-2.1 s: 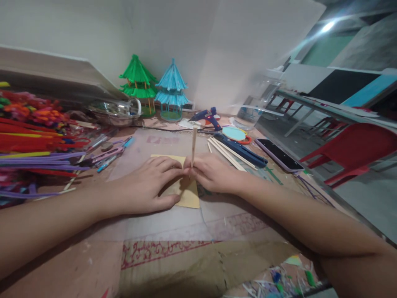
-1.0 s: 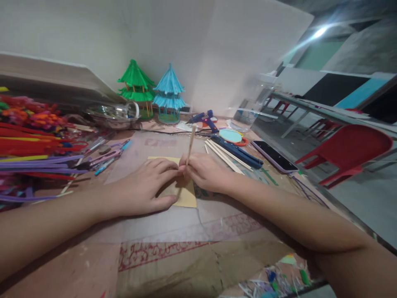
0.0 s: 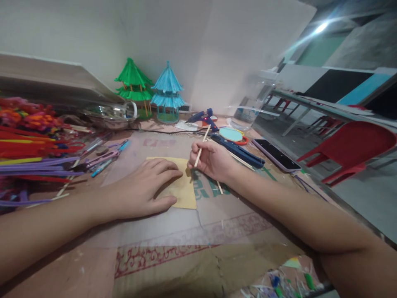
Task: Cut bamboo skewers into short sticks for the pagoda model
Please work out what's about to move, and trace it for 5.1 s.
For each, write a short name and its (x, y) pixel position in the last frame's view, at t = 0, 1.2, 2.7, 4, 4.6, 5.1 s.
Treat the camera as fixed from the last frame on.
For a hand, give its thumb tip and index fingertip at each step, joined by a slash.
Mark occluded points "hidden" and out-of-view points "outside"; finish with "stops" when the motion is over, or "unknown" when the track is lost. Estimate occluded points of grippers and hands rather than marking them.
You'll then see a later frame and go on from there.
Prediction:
bamboo stick: (202, 147) (194, 149) (193, 158) (203, 146) (204, 146) (198, 149)
right hand: (194, 144)/(196, 151) (182, 156)/(187, 169) (179, 172)/(180, 183) (195, 141)/(197, 152) (196, 144)/(197, 153) (190, 141)/(192, 157)

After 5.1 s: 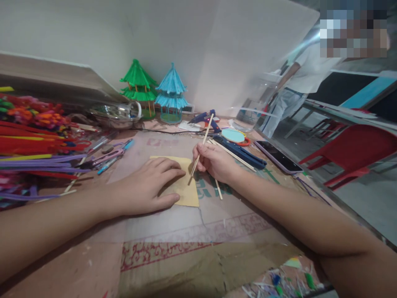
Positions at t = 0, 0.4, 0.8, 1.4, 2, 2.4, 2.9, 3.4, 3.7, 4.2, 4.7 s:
bamboo stick: (201, 149) (200, 149) (199, 150) (197, 151) (202, 152) (201, 154) (198, 156) (198, 143) (197, 148) (199, 140) (208, 143)
right hand: (194, 141)/(195, 157) (195, 144)/(194, 157) (196, 142)/(194, 158) (186, 168)/(191, 178) (189, 166)/(195, 178) (188, 169)/(194, 181) (188, 169)/(193, 181) (187, 164)/(190, 172) (187, 164)/(192, 174) (189, 156)/(192, 164) (204, 135)/(205, 146)

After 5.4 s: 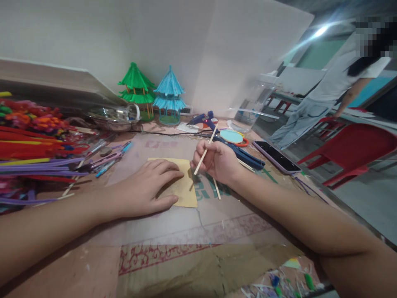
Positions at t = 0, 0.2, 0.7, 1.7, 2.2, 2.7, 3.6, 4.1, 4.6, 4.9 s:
yellow sandpaper sheet: (178, 184) (178, 184) (178, 184) (166, 168) (164, 166) (177, 186) (175, 181) stops
bamboo stick: (206, 150) (205, 148) (194, 157) (206, 147) (205, 166) (200, 143) (194, 161) (190, 154) (199, 152) (198, 151)
left hand: (177, 196)/(183, 178) (177, 196)/(182, 178) (178, 198)/(182, 182) (165, 178)/(171, 165) (162, 173)/(169, 162) (172, 196)/(182, 181) (178, 197)/(180, 184) (177, 195)/(180, 182) (176, 196)/(180, 181) (177, 195)/(181, 179)
right hand: (203, 145)/(203, 154) (198, 142)/(200, 156) (184, 174)/(189, 183) (201, 142)/(209, 157) (207, 162)/(226, 177) (201, 145)/(202, 173) (181, 185)/(183, 194) (181, 180)/(182, 187) (184, 173)/(186, 182) (185, 171)/(187, 180)

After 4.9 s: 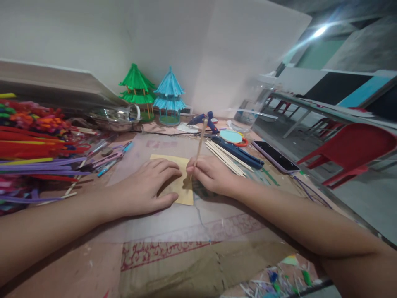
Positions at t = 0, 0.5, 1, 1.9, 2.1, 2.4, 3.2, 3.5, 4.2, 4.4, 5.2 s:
yellow sandpaper sheet: (176, 180) (176, 180) (176, 180) (162, 180) (162, 179) (133, 131) (95, 115) stops
bamboo stick: (198, 151) (211, 140) (211, 146) (206, 173) stops
left hand: (177, 193)/(182, 178) (176, 192)/(180, 176) (176, 191)/(180, 176) (158, 178)/(160, 154) (148, 162)/(158, 149) (115, 112)/(119, 108) (149, 140)/(148, 143) (170, 166)/(171, 169) (122, 151)/(130, 154) (109, 139)/(109, 143) (151, 128)/(155, 126)
right hand: (185, 170)/(187, 179) (200, 142)/(201, 154) (203, 144)/(204, 152) (199, 153)/(190, 153) (198, 153)/(191, 155) (197, 154)/(191, 156) (228, 143)/(226, 144) (212, 160)/(222, 157) (206, 158)/(211, 158) (206, 157)/(211, 157) (230, 136)/(228, 129)

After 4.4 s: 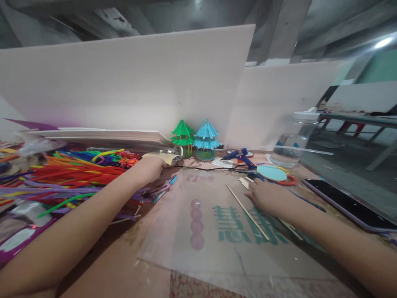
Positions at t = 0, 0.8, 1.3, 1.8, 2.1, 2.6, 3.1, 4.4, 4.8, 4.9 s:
bamboo stick: (247, 212) (247, 212) (247, 212) (232, 194) (223, 194) (213, 160) (210, 160) (229, 199) stops
small clear ruler: hidden hidden (214, 211) (203, 222) stops
left hand: (167, 172)/(166, 174) (194, 161)/(196, 159) (208, 197)/(210, 202) (195, 180)/(196, 178) (207, 204)/(206, 197) (216, 190)/(209, 191) (216, 191)/(211, 195) (152, 171)/(154, 170) unknown
right hand: (246, 191)/(252, 192) (273, 172)/(269, 164) (239, 203)/(245, 202) (240, 199)/(238, 201) (236, 192)/(232, 193) (262, 157)/(254, 146) (253, 172)/(242, 161) (228, 198)/(222, 195) stops

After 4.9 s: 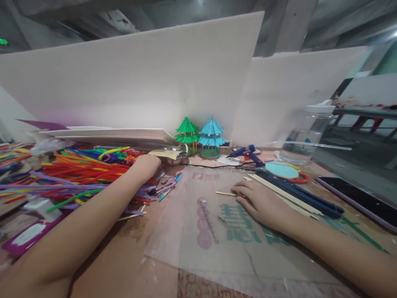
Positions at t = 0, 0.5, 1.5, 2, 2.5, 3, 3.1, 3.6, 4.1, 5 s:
red and clear chopstick wrapper: hidden (222, 167) hidden (224, 177) (189, 208) (127, 266) (127, 266) hidden hidden hidden
bamboo stick: hidden (212, 164) (220, 178) (207, 168) (201, 161) (188, 146) (168, 142) (255, 178) (261, 166) (226, 176)
left hand: (162, 170)/(160, 163) (198, 153)/(208, 157) (229, 174)/(229, 182) (181, 122)/(189, 129) unknown
right hand: (237, 196)/(230, 194) (239, 190)/(230, 177) (232, 210)/(236, 225) (234, 205)/(237, 221) (226, 213)/(230, 217) unknown

